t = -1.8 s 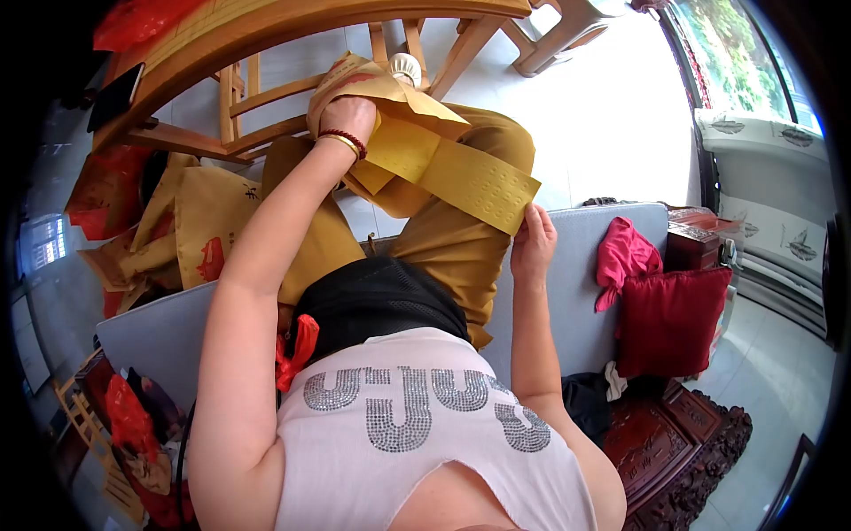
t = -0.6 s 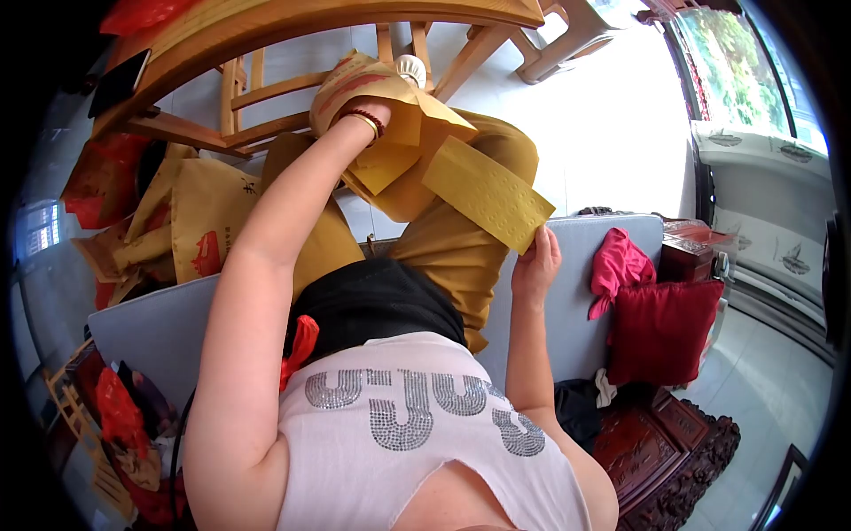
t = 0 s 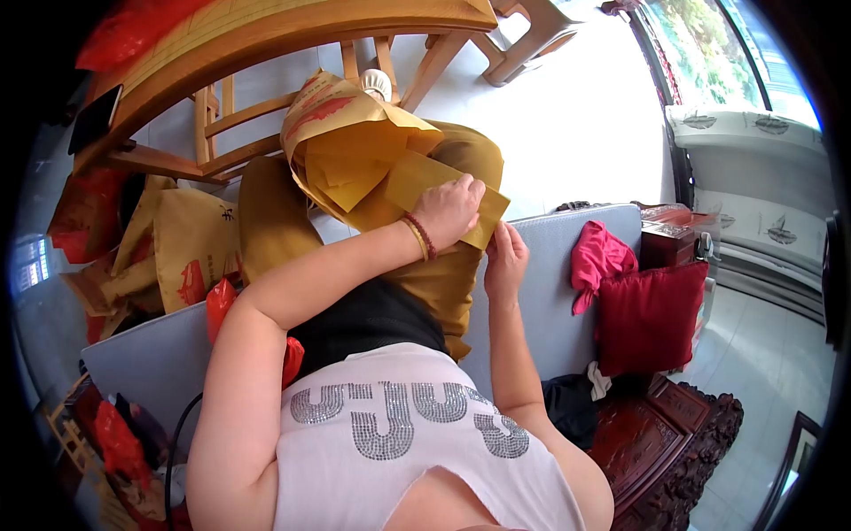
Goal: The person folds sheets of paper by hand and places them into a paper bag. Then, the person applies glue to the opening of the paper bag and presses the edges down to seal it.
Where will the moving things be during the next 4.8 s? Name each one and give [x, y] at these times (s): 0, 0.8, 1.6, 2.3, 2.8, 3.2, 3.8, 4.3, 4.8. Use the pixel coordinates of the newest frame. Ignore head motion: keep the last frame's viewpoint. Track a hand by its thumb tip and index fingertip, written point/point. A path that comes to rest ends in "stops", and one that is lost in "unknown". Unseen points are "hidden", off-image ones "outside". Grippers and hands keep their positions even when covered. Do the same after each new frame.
stack of yellow paper sheets: [448, 198] [455, 203] [450, 195] [446, 196] [444, 202] [449, 196] [454, 190] [432, 187] [444, 192]
left hand: [474, 213]/[473, 197] [370, 143]/[366, 141] [392, 148]/[387, 145] [477, 206]/[472, 201] [461, 211]/[460, 205] [391, 162]/[389, 157] [349, 129]/[348, 119] [468, 217]/[467, 195] [471, 208]/[463, 191]

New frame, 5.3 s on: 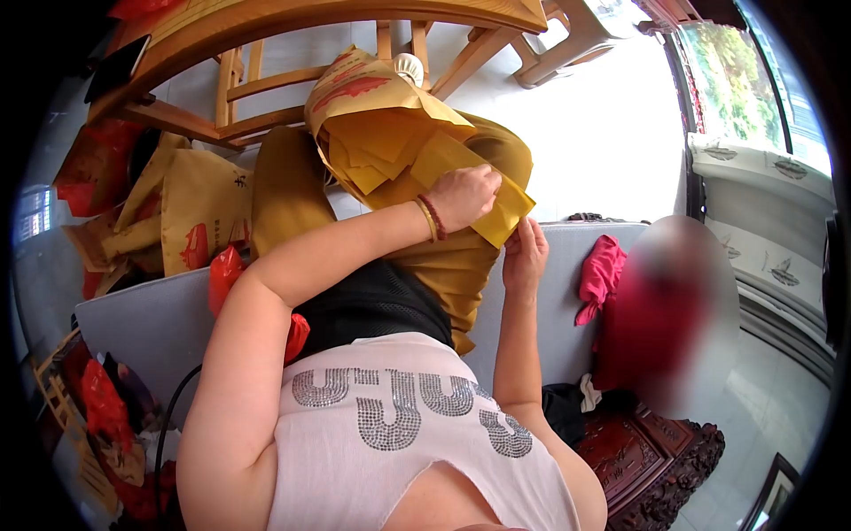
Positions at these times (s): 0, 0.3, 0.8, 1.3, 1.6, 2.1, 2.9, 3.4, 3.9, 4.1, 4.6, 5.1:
yellow paper sheet: [489, 202] [494, 203] [395, 143] hidden hidden hidden hidden hidden hidden hidden hidden hidden
left hand: [492, 194]/[488, 190] [486, 185]/[484, 181] [357, 115]/[355, 117] [421, 136]/[443, 119] [415, 113]/[420, 106] [509, 211]/[507, 191] [522, 216]/[497, 199] [522, 212]/[499, 200] [520, 215]/[501, 199] [519, 216]/[500, 200] [500, 203]/[495, 188] [502, 200]/[497, 187]
right hand: [527, 222]/[515, 215] [517, 222]/[508, 221] [524, 219]/[515, 217] [524, 222]/[516, 220] [528, 226]/[520, 223] [524, 222]/[514, 216] [505, 219]/[507, 215] [493, 227]/[505, 219] [494, 225]/[502, 217] [497, 223]/[501, 213] [512, 219]/[504, 214] [521, 211]/[506, 211]

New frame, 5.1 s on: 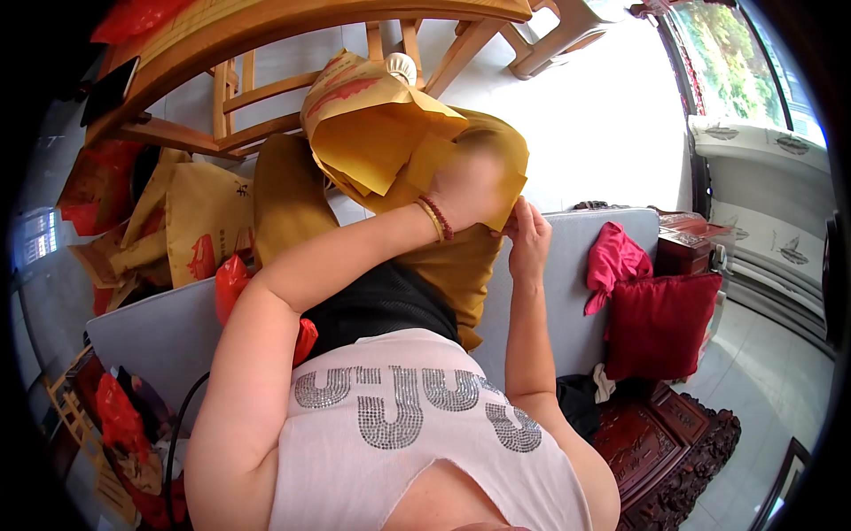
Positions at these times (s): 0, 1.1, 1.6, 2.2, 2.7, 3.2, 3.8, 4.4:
yellow paper sheet: hidden [424, 152] [379, 156] hidden hidden hidden hidden hidden
left hand: [498, 191]/[492, 179] [402, 134]/[393, 131] [375, 85]/[377, 81] [524, 203]/[502, 187] [519, 200]/[504, 188] [515, 205]/[502, 195] [522, 208]/[496, 189] [516, 203]/[499, 192]
right hand: [519, 201]/[504, 202] [508, 202]/[501, 202] [518, 205]/[510, 199] [529, 212]/[521, 199] [505, 204]/[509, 191] [496, 211]/[506, 195] [494, 220]/[498, 201] [500, 211]/[500, 195]

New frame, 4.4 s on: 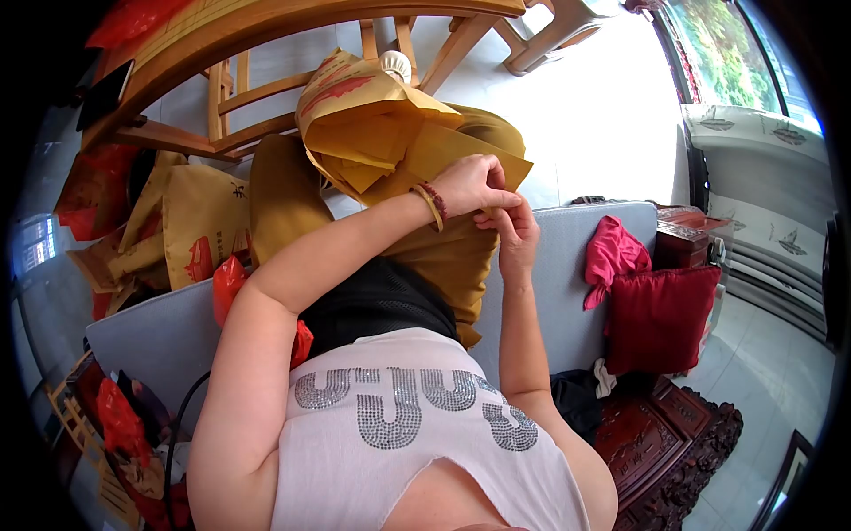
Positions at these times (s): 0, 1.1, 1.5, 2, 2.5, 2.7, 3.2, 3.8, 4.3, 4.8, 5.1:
stack of yellow paper sheets: [468, 165] [468, 165] [468, 165] [482, 169] [493, 165] [494, 164] [473, 164] [478, 168] [483, 173] stops
yellow paper sheet: hidden hidden hidden [407, 139] [373, 162] hidden hidden hidden hidden hidden hidden
left hand: [513, 197]/[495, 187] [512, 203]/[492, 186] [498, 197]/[491, 192] [362, 129]/[358, 127] [375, 118]/[372, 116] [418, 161]/[413, 160] [522, 204]/[505, 189] [519, 201]/[503, 191] [495, 178]/[494, 163] [500, 183]/[502, 168] [497, 173]/[497, 168]
right hand: [496, 206]/[496, 190] [483, 213]/[489, 203] [493, 210]/[490, 201] [522, 204]/[508, 198] [537, 216]/[528, 209] [527, 216]/[521, 205] [501, 214]/[512, 193] [491, 218]/[507, 199] [527, 208]/[513, 200] [534, 186]/[514, 186] [528, 196]/[515, 191]

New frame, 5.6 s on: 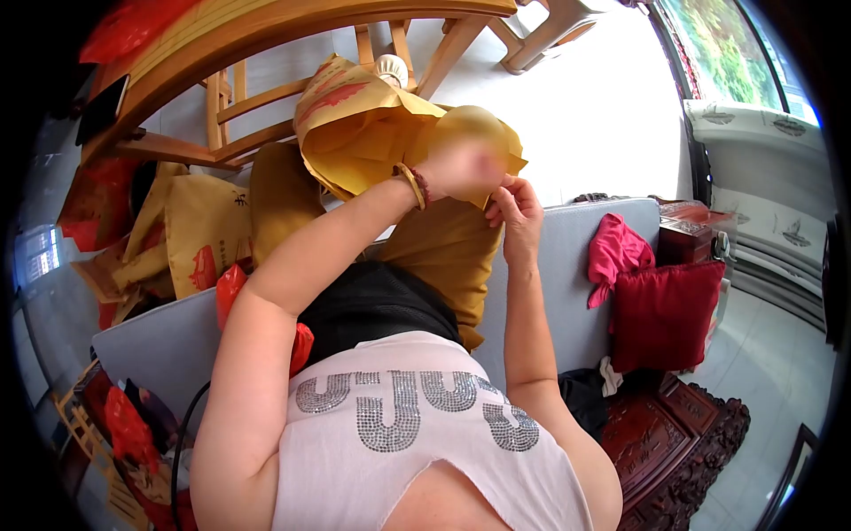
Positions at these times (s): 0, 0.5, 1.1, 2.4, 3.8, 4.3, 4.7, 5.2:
brown paper bag with red print: [362, 126] [362, 126] [362, 126] [362, 126] [362, 126] [362, 126] [345, 125] [342, 123]
stack of yellow paper sheets: [472, 157] [469, 160] [469, 162] [471, 166] [462, 181] [504, 173] [402, 154] hidden
yellow paper sheet: hidden hidden hidden [503, 176] [431, 169] [395, 139] hidden hidden
left hand: [509, 178]/[500, 176] [500, 176]/[497, 179] [497, 182]/[498, 184] [495, 182]/[495, 184] [413, 167]/[407, 162] [355, 123]/[352, 122] [358, 105]/[356, 111] [384, 110]/[386, 88]
right hand: [497, 187]/[498, 184] [500, 190]/[499, 188] [506, 189]/[501, 190] [513, 182]/[510, 188] [477, 193]/[477, 182] [556, 208]/[557, 199] [367, 190]/[364, 176] [327, 153]/[327, 128]

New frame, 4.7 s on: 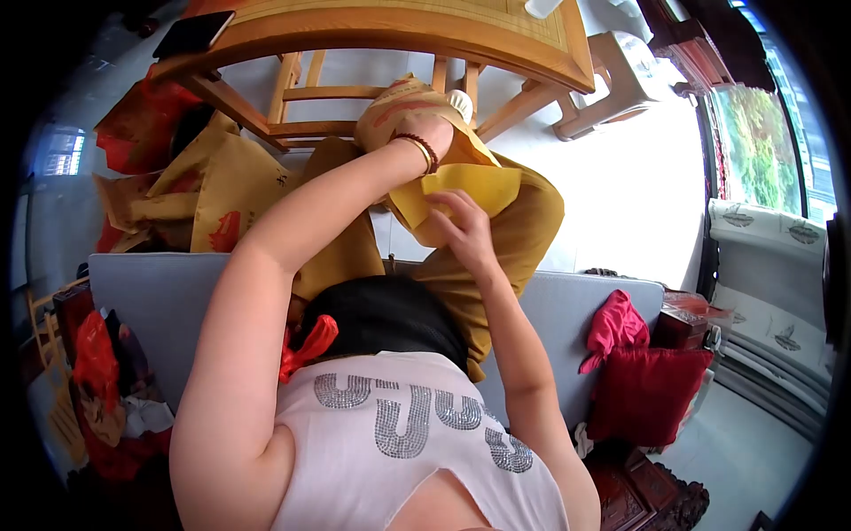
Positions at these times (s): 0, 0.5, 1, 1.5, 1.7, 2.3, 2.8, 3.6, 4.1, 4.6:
brown paper bag with red print: [419, 146] [420, 144] [426, 148] [432, 118] [427, 108] [394, 78] [384, 68] [406, 55] outside outside
left hand: [437, 132]/[432, 136] [465, 146]/[475, 127] [489, 122]/[484, 123] [427, 55]/[426, 56] [378, 40]/[374, 40] outside outside outside unknown
right hand: [432, 212]/[432, 199] [394, 166]/[401, 142] [415, 235]/[416, 226] [480, 168]/[479, 167] [505, 146]/[501, 141] [582, 80]/[579, 80] [662, 57]/[653, 41] [561, 45]/[554, 37] [711, 8]/outside unknown

